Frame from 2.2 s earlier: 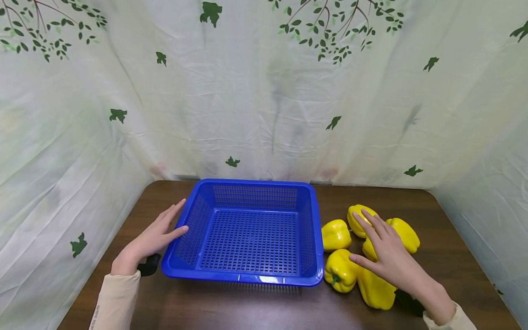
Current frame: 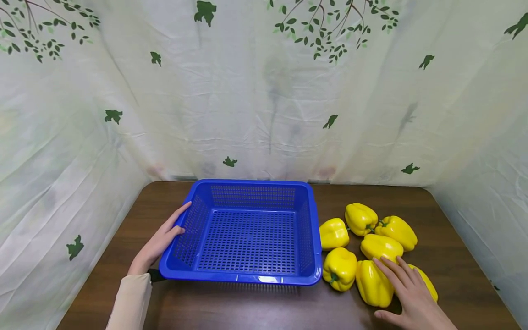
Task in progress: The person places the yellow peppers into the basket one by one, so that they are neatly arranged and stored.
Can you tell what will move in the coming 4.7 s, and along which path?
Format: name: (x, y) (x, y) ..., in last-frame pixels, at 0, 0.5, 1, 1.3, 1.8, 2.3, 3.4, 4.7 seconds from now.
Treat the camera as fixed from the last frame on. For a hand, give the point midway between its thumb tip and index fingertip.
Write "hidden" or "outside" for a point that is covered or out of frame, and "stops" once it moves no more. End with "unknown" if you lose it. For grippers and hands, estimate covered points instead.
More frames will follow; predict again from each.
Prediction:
yellow bell pepper: (374, 283) (374, 283) (374, 283) (374, 282) (371, 274) (362, 256) (310, 222) (262, 208)
right hand: (364, 285) (364, 283) (364, 283) (364, 283) (360, 274) (356, 256) (304, 223) (255, 209)

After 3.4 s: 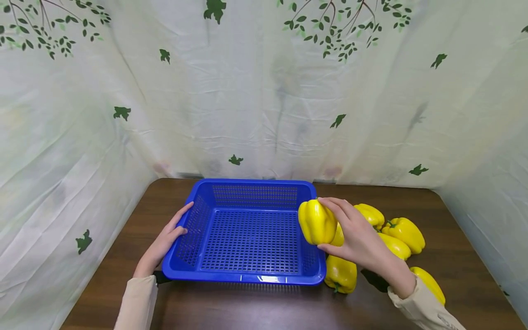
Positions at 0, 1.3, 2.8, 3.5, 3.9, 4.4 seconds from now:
yellow bell pepper: (318, 222) (269, 207) (226, 204) (218, 208) stops
right hand: (311, 223) (261, 207) (217, 203) (209, 207) stops

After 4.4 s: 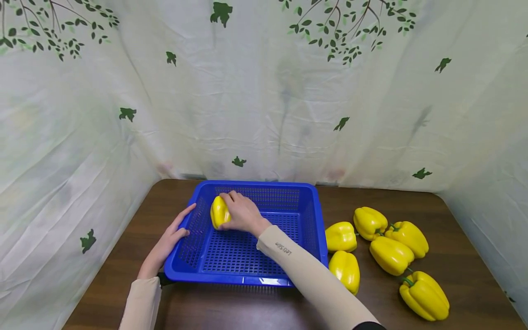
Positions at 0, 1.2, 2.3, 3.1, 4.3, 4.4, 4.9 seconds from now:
right hand: (212, 211) (211, 215) (227, 203) (253, 200) (315, 219) (320, 224) (335, 248)

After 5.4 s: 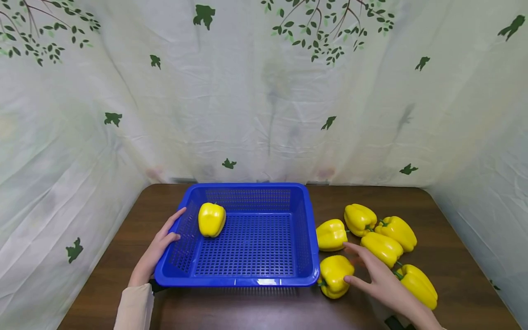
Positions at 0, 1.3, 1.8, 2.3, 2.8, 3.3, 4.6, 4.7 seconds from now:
yellow bell pepper: (336, 276) (340, 274) (344, 261) (335, 243) (303, 227) (280, 216) (252, 211) (250, 211)
right hand: (334, 259) (327, 271) (333, 256) (330, 237) (302, 219) (279, 207) (247, 209) (244, 209)

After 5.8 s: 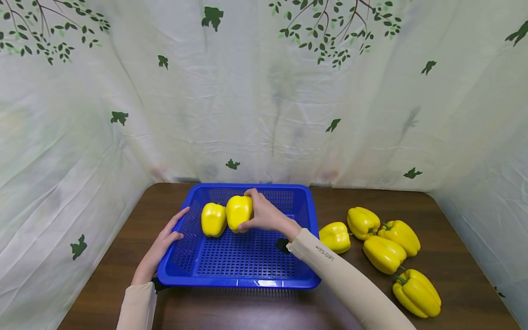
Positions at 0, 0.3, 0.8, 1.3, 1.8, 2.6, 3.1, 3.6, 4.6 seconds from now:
right hand: (234, 211) (233, 215) (234, 217) (233, 217) (233, 216) (246, 203) (268, 197) (295, 198) (331, 225)

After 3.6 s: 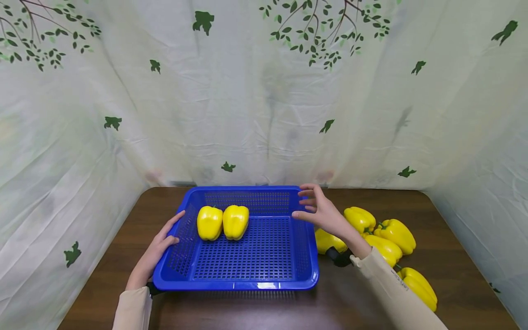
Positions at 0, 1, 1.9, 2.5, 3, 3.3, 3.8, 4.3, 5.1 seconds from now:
yellow bell pepper: (328, 242) (328, 242) (335, 239) (332, 240) (333, 238) (334, 238) (337, 236) (338, 229) (325, 217)
right hand: (289, 199) (326, 225) (329, 230) (327, 243) (325, 241) (327, 241) (330, 239) (333, 233) (321, 221)

